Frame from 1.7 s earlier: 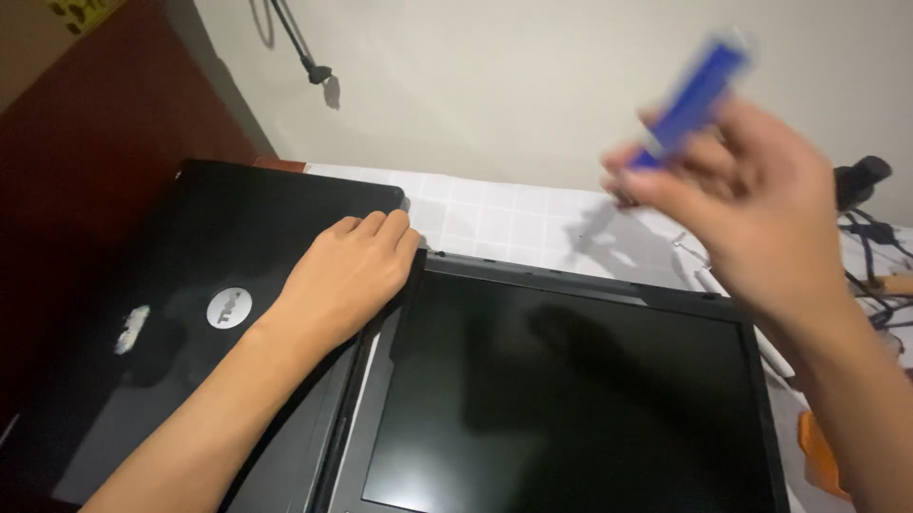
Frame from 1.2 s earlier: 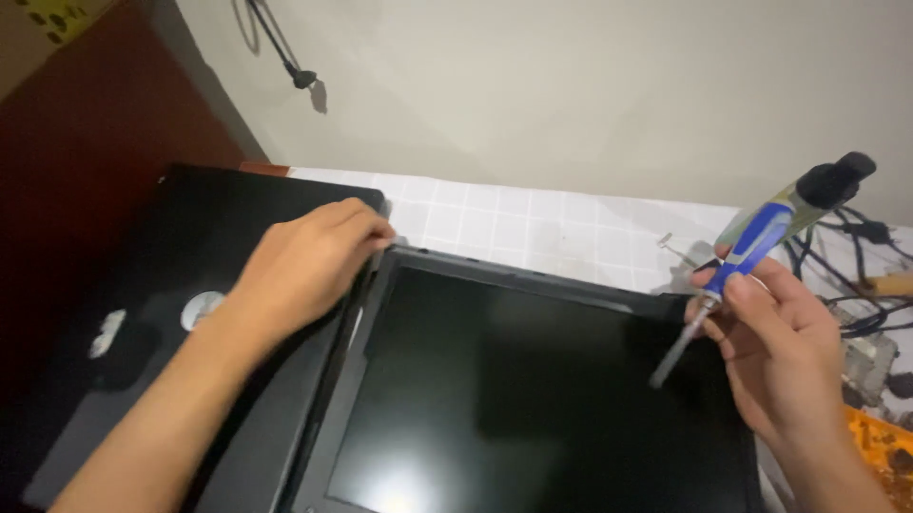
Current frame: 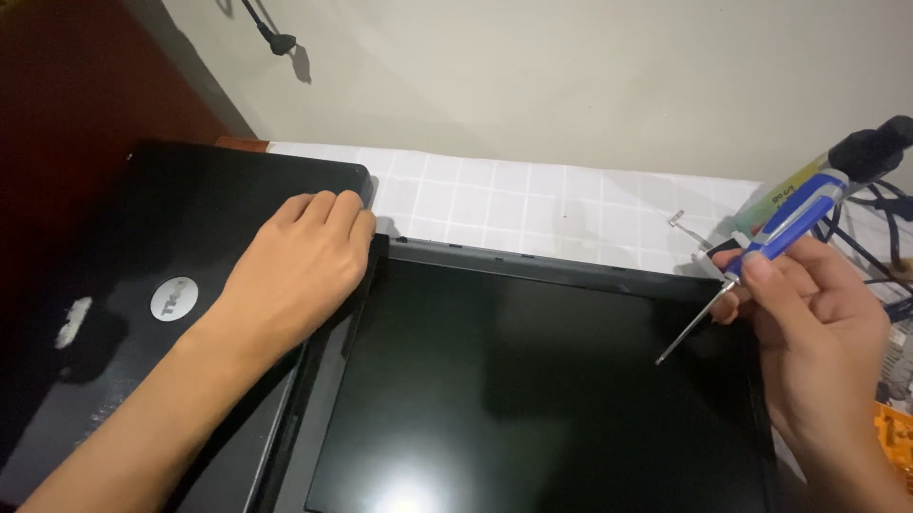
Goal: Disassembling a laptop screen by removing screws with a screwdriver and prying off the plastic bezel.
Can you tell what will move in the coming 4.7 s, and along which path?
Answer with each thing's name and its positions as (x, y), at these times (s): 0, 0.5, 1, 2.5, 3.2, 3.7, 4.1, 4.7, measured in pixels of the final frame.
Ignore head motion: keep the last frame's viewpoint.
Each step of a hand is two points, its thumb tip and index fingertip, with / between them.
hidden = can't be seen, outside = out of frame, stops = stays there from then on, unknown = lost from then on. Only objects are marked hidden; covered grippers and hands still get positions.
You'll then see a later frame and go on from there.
blue and grey screwdriver: (756, 256) (757, 258) (757, 255) (401, 147) (394, 152) (365, 174) (368, 169) (393, 169)
left hand: (324, 220)/(335, 260) (317, 221)/(337, 251) (333, 216)/(345, 223) (396, 234)/(382, 242) (393, 232)/(383, 242) (396, 227)/(352, 245) (389, 231)/(378, 242) (393, 246)/(391, 235)
right hand: (746, 258)/(754, 231) (751, 258)/(755, 231) (746, 261)/(760, 230) (387, 184)/(393, 135) (383, 188)/(387, 140) (350, 225)/(370, 182) (356, 211)/(347, 170) (356, 214)/(366, 181)

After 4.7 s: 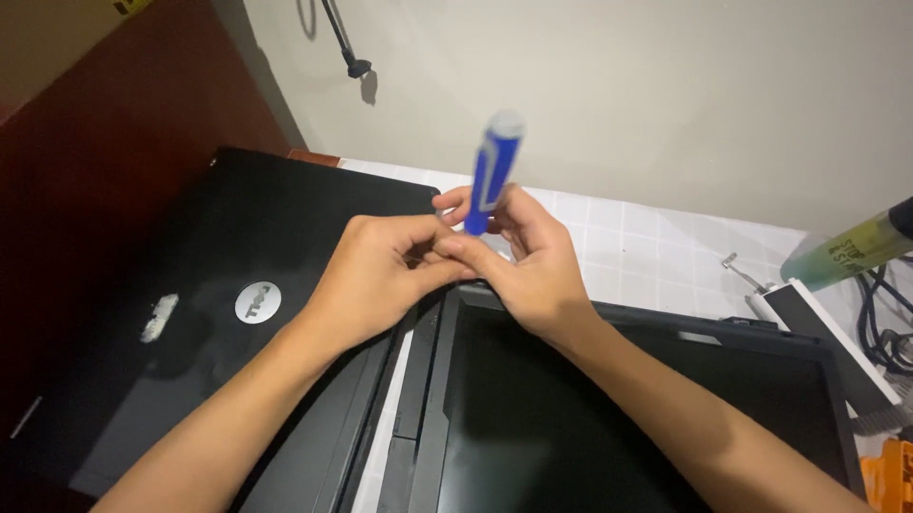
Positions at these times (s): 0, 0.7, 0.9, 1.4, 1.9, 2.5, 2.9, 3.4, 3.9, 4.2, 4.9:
blue and grey screwdriver: (482, 202) (562, 187) (705, 266) (861, 346) outside outside outside outside (878, 374) (911, 468) outside
Lenovo laptop screen with black bezel: (628, 442) (628, 442) (628, 442) (628, 442) (628, 442) (673, 496) (571, 441) (571, 416) (568, 381) (651, 411) (651, 411)
left hand: (464, 273)/(462, 262) (444, 283)/(441, 286) (436, 285)/(433, 290) (502, 333)/(501, 338) (843, 450)/(877, 467) (888, 448)/(898, 431) (636, 337)/(594, 304) (625, 293)/(602, 272) (615, 273)/(600, 248) outside outside
right hand: (444, 241)/(453, 211) (553, 207)/(525, 207) (691, 283)/(660, 296) (872, 365)/(802, 340) outside outside outside outside (870, 391)/(827, 377) (873, 504)/(865, 484) outside

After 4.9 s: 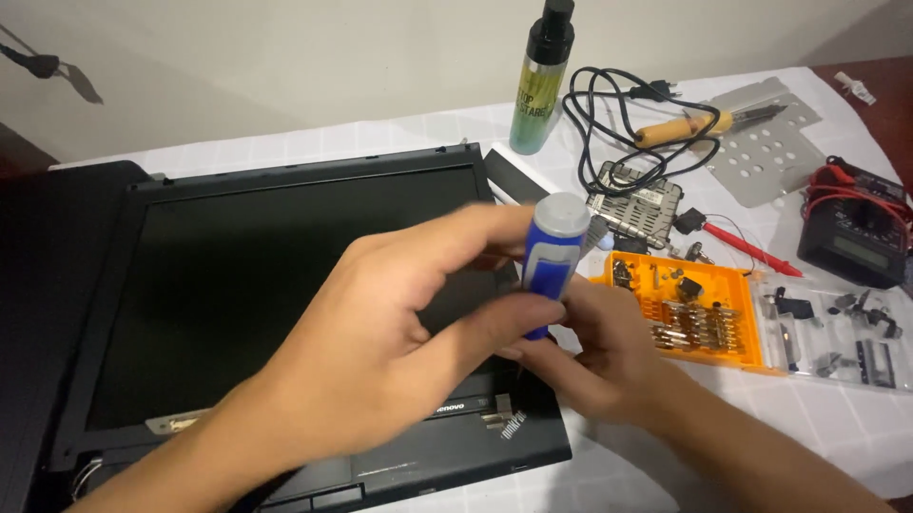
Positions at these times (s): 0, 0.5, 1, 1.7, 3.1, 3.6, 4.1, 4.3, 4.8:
blue and grey screwdriver: (544, 292) (557, 322) (565, 314) (553, 295) (572, 315) (546, 320) (525, 302) (511, 298) (553, 310)
left hand: (541, 304)/(560, 242) (580, 357)/(625, 290) (578, 329)/(633, 252) (580, 323)/(638, 237) (610, 369)/(571, 325) (561, 376)/(582, 244) (598, 358)/(478, 309) (570, 328)/(606, 260) (564, 360)/(609, 260)
right hand: (513, 346)/(512, 325) (518, 410)/(528, 322) (564, 363)/(548, 342) (539, 346)/(506, 360) (525, 355)/(529, 376) (515, 375)/(517, 363) (504, 396)/(543, 390) (523, 359)/(516, 375) (531, 356)/(528, 375)

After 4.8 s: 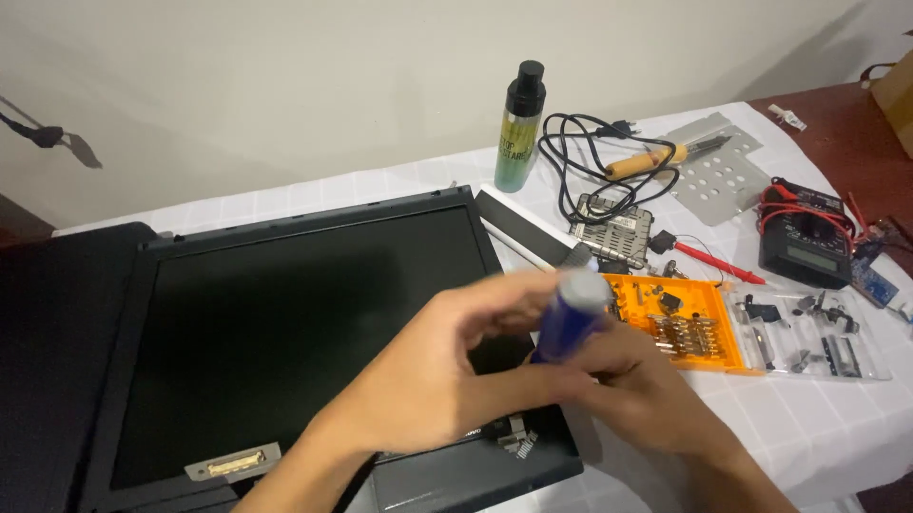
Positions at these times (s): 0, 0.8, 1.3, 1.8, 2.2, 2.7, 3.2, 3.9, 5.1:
blue and grey screwdriver: (561, 336) (525, 305) (505, 299) (431, 254) (91, 304) outside outside outside outside
left hand: (581, 378)/(607, 290) (574, 341)/(535, 296) (566, 326)/(497, 296) (489, 258)/(420, 216) (191, 310)/(139, 240) outside outside outside (17, 479)/outside
right hand: (542, 381)/(540, 400) (525, 408)/(526, 401) (524, 403)/(523, 394) (639, 328)/(610, 344) (627, 322)/(617, 312) outside/(132, 495) outside (106, 477)/outside outside/(28, 512)

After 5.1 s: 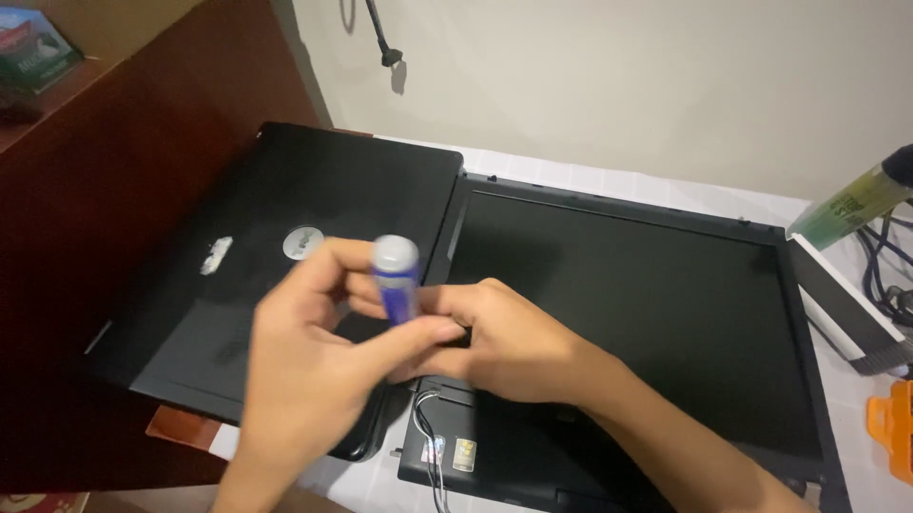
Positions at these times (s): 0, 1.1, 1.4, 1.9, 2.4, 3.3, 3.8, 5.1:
blue and grey screwdriver: (401, 302) (390, 296) (394, 284) (415, 284) (406, 299) (489, 199) (481, 201) (473, 205)
left hand: (454, 330)/(405, 271) (436, 338)/(427, 247) (441, 318)/(397, 294) (405, 322)/(426, 250) (420, 339)/(411, 303) (380, 373)/(380, 380) (377, 380)/(377, 395) (382, 371)/(385, 376)
right hand: (397, 371)/(386, 352) (409, 354)/(416, 365) (398, 357)/(392, 356) (403, 348)/(384, 351) (401, 351)/(383, 346) (437, 255)/(427, 252) stops

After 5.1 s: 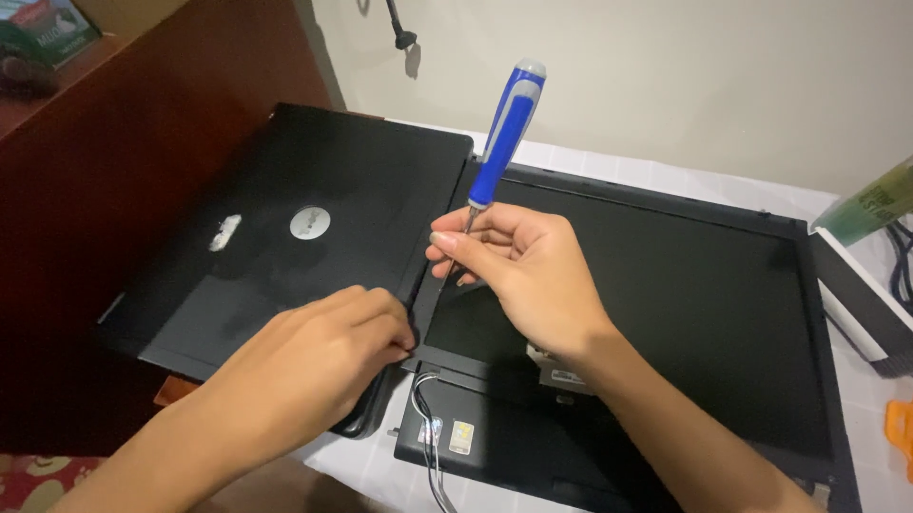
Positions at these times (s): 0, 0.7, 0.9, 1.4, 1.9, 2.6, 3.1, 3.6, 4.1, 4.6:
blue and grey screwdriver: (485, 182) (482, 182) (482, 182) (484, 182) (518, 163) (813, 359) outside outside outside outside
left hand: (390, 348)/(393, 354) (372, 357)/(387, 354) (369, 364)/(392, 361) (376, 346)/(379, 367) (379, 342)/(385, 347) (618, 356)/(649, 369) (912, 409)/(909, 423) (612, 316)/(618, 313) (542, 334)/(548, 325) (552, 302)/(552, 229)
right hand: (442, 238)/(433, 234) (439, 238)/(430, 235) (440, 238)/(431, 236) (442, 237)/(436, 244) (460, 221)/(483, 167) (699, 375)/(775, 393) (872, 426)/outside outside outside outside

